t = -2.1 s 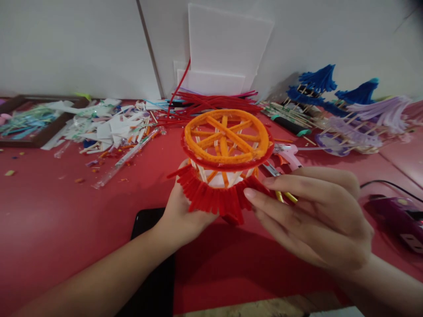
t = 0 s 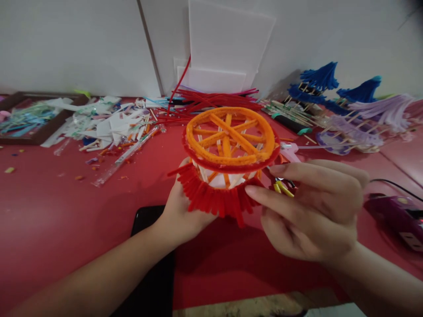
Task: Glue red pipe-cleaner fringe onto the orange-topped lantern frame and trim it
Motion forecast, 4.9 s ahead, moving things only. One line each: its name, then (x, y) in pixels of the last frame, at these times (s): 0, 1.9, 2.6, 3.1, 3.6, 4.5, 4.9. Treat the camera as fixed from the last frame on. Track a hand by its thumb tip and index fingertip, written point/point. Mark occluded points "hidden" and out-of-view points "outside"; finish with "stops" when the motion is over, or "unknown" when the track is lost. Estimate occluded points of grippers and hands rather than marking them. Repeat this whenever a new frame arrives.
orange-topped lantern frame with red fringe: (227, 161) (220, 167) (206, 152) (203, 150) (198, 150) stops
pink hot glue gun: (289, 152) (289, 152) (288, 154) (294, 166) (312, 201) (308, 203) (309, 206)
left hand: (237, 213)/(230, 176) (224, 195)/(212, 195) (227, 194)/(223, 177) (224, 193)/(216, 178) (215, 189)/(208, 172) (216, 190)/(209, 173) (214, 191)/(206, 180)
right hand: (269, 200)/(250, 193) (254, 185)/(246, 170) (288, 158)/(290, 159) unknown

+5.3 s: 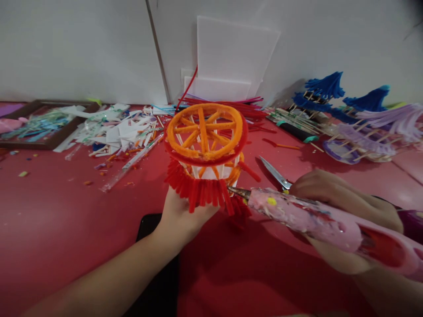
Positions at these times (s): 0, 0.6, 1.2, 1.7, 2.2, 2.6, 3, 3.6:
pink hot glue gun: (323, 222) (322, 221) (321, 224) (324, 221) (329, 213) (331, 213) (333, 216) (329, 226)
left hand: (222, 199)/(211, 192) (222, 200)/(213, 186) (222, 198)/(210, 195) (220, 200)/(213, 187) (222, 199)/(217, 185) (224, 200)/(213, 177) (226, 200)/(213, 191) (221, 200)/(214, 185)
right hand: (299, 211)/(298, 207) (292, 208)/(297, 209) (298, 211)/(291, 202) (299, 212)/(296, 204) (297, 209)/(304, 206) (297, 204)/(304, 205) (312, 220)/(308, 205) (298, 212)/(305, 212)

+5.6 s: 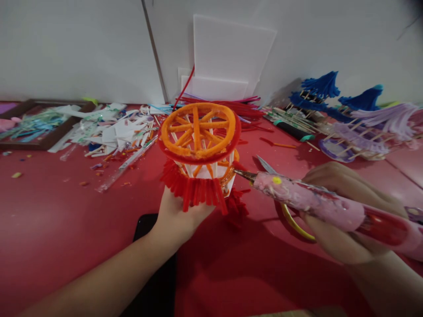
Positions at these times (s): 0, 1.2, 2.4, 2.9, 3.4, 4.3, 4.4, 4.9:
pink hot glue gun: (325, 206) (322, 210) (325, 217) (327, 225) (349, 191) (302, 164) stops
right hand: (301, 199)/(309, 208) (305, 213)/(297, 197) (294, 205)/(302, 202) (292, 209)/(291, 201) (298, 198)/(292, 185) (293, 167)/(291, 163) (266, 185)/(262, 182) (249, 197)/(240, 200)

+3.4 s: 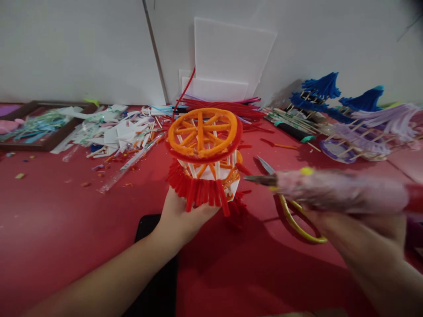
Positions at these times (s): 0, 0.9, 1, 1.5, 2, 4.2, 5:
orange-topped lantern frame with red fringe: (206, 158) (196, 154) (197, 154) (196, 153) (199, 155) (223, 168) (196, 152)
pink hot glue gun: (350, 194) (303, 165) stops
short red pipe-cleaner piece: hidden hidden hidden (242, 195) (244, 199) (244, 211) hidden
left hand: (226, 199)/(222, 174) (218, 189)/(211, 180) (219, 189)/(210, 179) (217, 191)/(211, 185) (223, 191)/(218, 179) (216, 186)/(217, 187) (221, 192)/(214, 183)
right hand: (299, 199)/(293, 186) (294, 168)/(292, 164) (267, 186)/(263, 183) (250, 198)/(241, 201) (257, 196)/(249, 200) (248, 213)/(265, 205) (261, 180)/(255, 182)

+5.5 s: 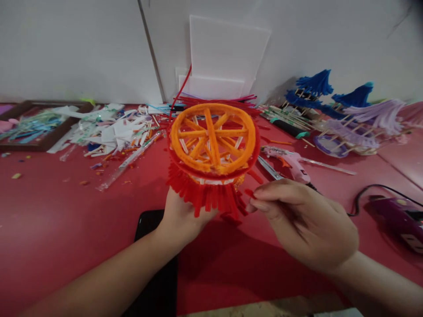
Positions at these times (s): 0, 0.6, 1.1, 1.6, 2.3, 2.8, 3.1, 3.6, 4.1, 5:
orange-topped lantern frame with red fringe: (212, 158) (219, 161) (219, 161) (204, 153) (191, 147) (196, 150) (216, 159) (220, 161) (212, 158) (221, 162)
short red pipe-cleaner piece: hidden hidden hidden hidden (238, 187) (252, 169) (258, 177) (255, 177) (249, 174) (253, 181)
left hand: (227, 203)/(214, 193) (234, 206)/(222, 187) (231, 204)/(222, 181) (223, 192)/(211, 184) (214, 180)/(211, 174) (219, 187)/(208, 184) (223, 198)/(217, 189) (227, 199)/(219, 187) (234, 204)/(221, 178) (236, 211)/(226, 179)
right hand: (263, 201)/(256, 200) (259, 205)/(248, 202) (257, 204)/(247, 205) (272, 186)/(270, 174) (247, 190)/(239, 189) (258, 176)/(252, 172) (266, 184)/(264, 180) (263, 187)/(257, 188) (258, 189)/(255, 178) (264, 193)/(255, 197)

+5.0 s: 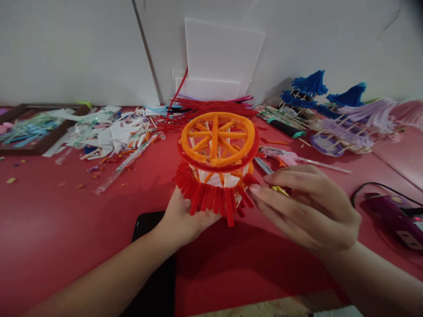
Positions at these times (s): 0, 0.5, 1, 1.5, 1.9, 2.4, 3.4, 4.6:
orange-topped lantern frame with red fringe: (217, 164) (213, 162) (188, 150) (196, 154) (208, 159) (214, 162) (216, 162) (195, 152)
short red pipe-cleaner piece: hidden hidden hidden (264, 166) (243, 190) (239, 192) (239, 197) hidden
left hand: (233, 212)/(222, 180) (229, 207)/(214, 184) (215, 182)/(209, 173) (218, 192)/(209, 184) (222, 198)/(215, 191) (238, 203)/(219, 187) (233, 208)/(221, 191) (220, 190)/(209, 177)
right hand: (260, 194)/(250, 197) (258, 190)/(266, 179) (252, 201)/(250, 204) (269, 176)/(265, 169) (254, 200)/(250, 198) (249, 199)/(240, 201) (258, 204)/(246, 202) (258, 194)/(254, 192)

